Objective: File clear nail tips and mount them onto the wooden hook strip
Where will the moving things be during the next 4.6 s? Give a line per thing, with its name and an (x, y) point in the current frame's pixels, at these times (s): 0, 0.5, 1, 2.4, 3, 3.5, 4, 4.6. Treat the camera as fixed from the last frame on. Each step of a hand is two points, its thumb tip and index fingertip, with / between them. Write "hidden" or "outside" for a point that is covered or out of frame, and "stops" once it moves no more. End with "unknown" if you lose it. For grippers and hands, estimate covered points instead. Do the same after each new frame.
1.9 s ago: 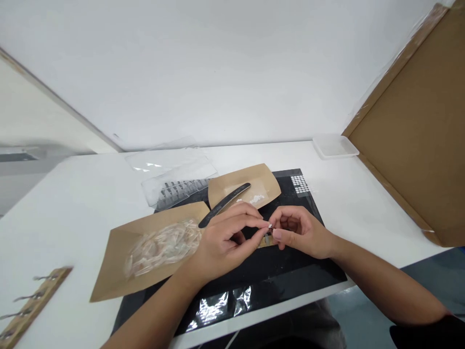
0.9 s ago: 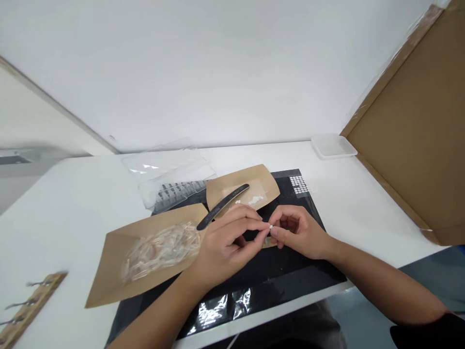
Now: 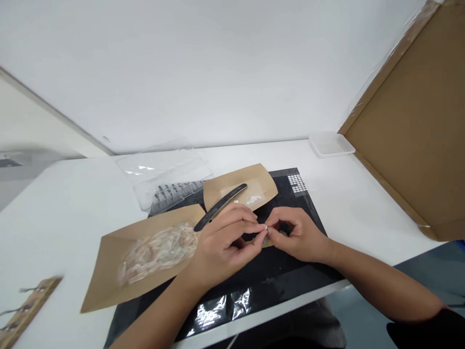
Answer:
right hand: (268, 233)/(268, 238) (266, 233)/(267, 236) (267, 232)/(269, 236) (269, 229)/(269, 233) (267, 229)/(271, 236) (267, 226)/(270, 234) (266, 227)/(266, 231) (274, 224)/(268, 230)

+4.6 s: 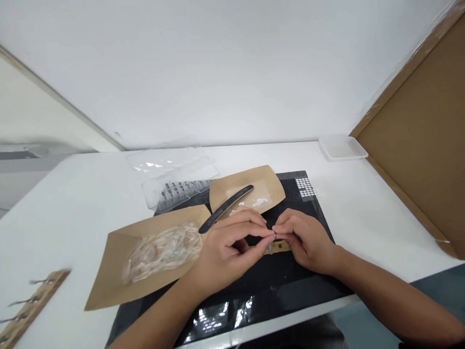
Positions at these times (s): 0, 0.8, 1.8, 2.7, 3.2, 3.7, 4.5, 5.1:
small metal nail tip holder peg: (275, 234) (276, 230) hidden hidden hidden hidden (276, 208) (272, 230)
left hand: (270, 239)/(277, 240) (267, 232)/(273, 231) (212, 242)/(251, 200) (207, 310)/(238, 213) unknown
right hand: (282, 231)/(275, 237) (280, 232)/(275, 235) (254, 262)/(256, 277) (310, 222)/(317, 227) (306, 225)/(316, 220) (305, 224)/(314, 217) (277, 214)/(283, 212) (274, 229)/(273, 228)

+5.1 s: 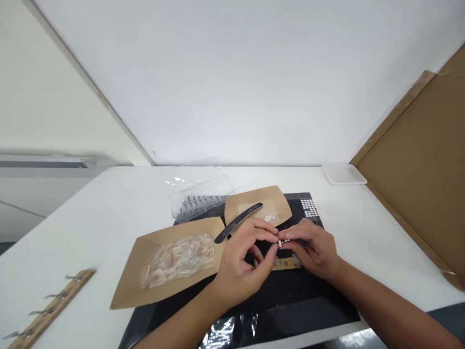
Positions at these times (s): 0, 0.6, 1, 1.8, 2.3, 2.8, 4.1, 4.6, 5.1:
small metal nail tip holder peg: (283, 242) (281, 243) (283, 240) (279, 232) (277, 233) (276, 236) (278, 235) (280, 238) (281, 240)
left hand: (276, 248)/(279, 244) (278, 247)/(280, 247) (276, 241)/(280, 243) (273, 239)/(280, 234) (272, 238)/(277, 236) (271, 242)/(276, 240) (272, 241)/(279, 240) stops
right hand: (284, 242)/(284, 239) (288, 246)/(282, 247) (277, 252)/(281, 236) (285, 237)/(282, 236) (283, 239)/(280, 238) (282, 242)/(278, 242) (281, 240)/(278, 241) (281, 242)/(282, 244) (282, 246)/(285, 249)

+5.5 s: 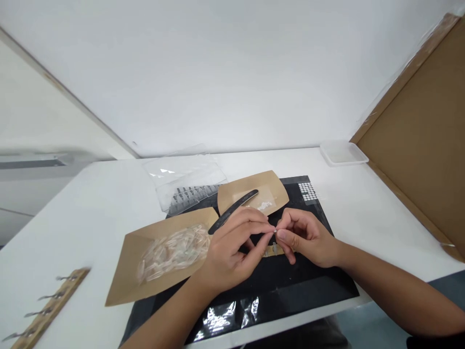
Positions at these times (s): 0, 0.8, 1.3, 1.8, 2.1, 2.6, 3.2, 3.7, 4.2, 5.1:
left hand: (267, 234)/(276, 233) (269, 236)/(275, 238) (271, 235)/(275, 237) (272, 233)/(278, 234) (272, 235)/(278, 236) (271, 234)/(277, 232) (269, 231)/(276, 230) (269, 228)/(275, 223) stops
right hand: (278, 237)/(283, 238) (277, 237)/(282, 242) (277, 234)/(282, 242) (276, 237)/(278, 238) (276, 239)/(279, 239) (279, 235)/(280, 238) (277, 234)/(280, 240) (279, 228)/(273, 230) (279, 225)/(276, 228) (279, 228)/(276, 226)

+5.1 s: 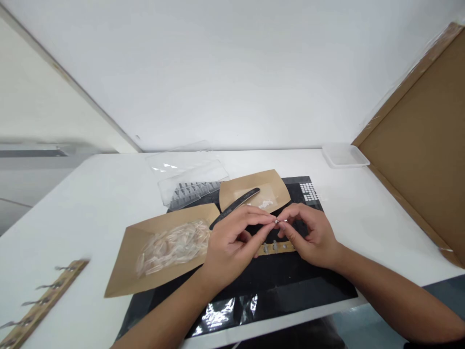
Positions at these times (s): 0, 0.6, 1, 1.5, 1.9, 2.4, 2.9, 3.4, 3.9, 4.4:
small metal nail tip holder peg: (280, 221) (278, 225) (278, 228) (278, 226) (278, 225) (280, 224) (278, 230) (280, 238) (278, 227) (278, 233)
left hand: (270, 226)/(276, 223) (270, 228)/(276, 228) (270, 230)/(274, 231) (272, 228)/(276, 231) (273, 226)/(274, 230) (275, 228)/(276, 227) (273, 235)/(276, 230) (274, 241)/(280, 243) (274, 232)/(278, 226) (274, 236)/(278, 234)
right hand: (281, 226)/(278, 224) (280, 229)/(278, 230) (280, 231)/(277, 234) (277, 231)/(277, 232) (275, 235)/(277, 232) (278, 231)/(277, 230) (283, 228)/(279, 231) (280, 235)/(279, 232) (284, 232)/(285, 231) (282, 235)/(280, 228)

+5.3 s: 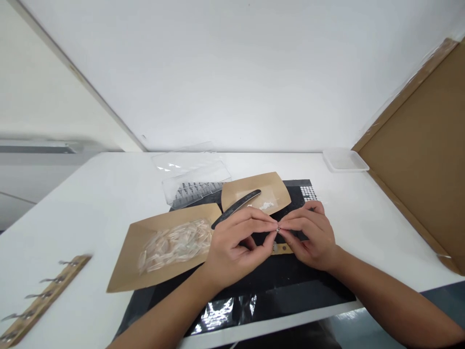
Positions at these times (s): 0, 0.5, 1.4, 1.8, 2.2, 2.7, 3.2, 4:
small metal nail tip holder peg: (278, 228) (278, 227) (274, 227) (274, 229) (274, 228) (277, 229) (279, 234) (280, 240)
left hand: (273, 234)/(279, 230) (273, 235)/(278, 230) (273, 235)/(274, 229) (274, 233)/(275, 229) (273, 230)/(274, 227) (275, 231)/(279, 228) (272, 235)/(280, 234) (275, 239)/(279, 242)
right hand: (281, 228)/(281, 230) (284, 228)/(282, 229) (281, 227)/(280, 229) (281, 226)/(281, 229) (281, 225)/(281, 229) (281, 227)/(282, 231) (279, 235)/(280, 239) (278, 239)/(280, 241)

